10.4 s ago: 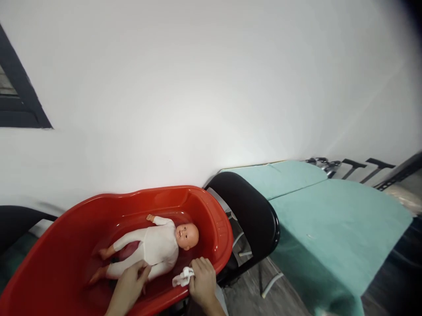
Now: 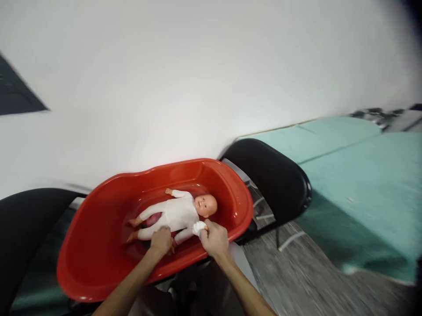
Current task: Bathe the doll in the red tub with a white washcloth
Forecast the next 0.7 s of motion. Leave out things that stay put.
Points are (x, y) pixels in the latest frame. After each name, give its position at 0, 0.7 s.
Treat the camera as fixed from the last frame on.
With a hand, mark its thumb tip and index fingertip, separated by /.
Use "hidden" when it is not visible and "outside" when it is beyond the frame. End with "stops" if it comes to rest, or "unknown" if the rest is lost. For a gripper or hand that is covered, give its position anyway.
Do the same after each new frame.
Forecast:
left hand: (169, 238)/(168, 232) (176, 220)/(177, 215)

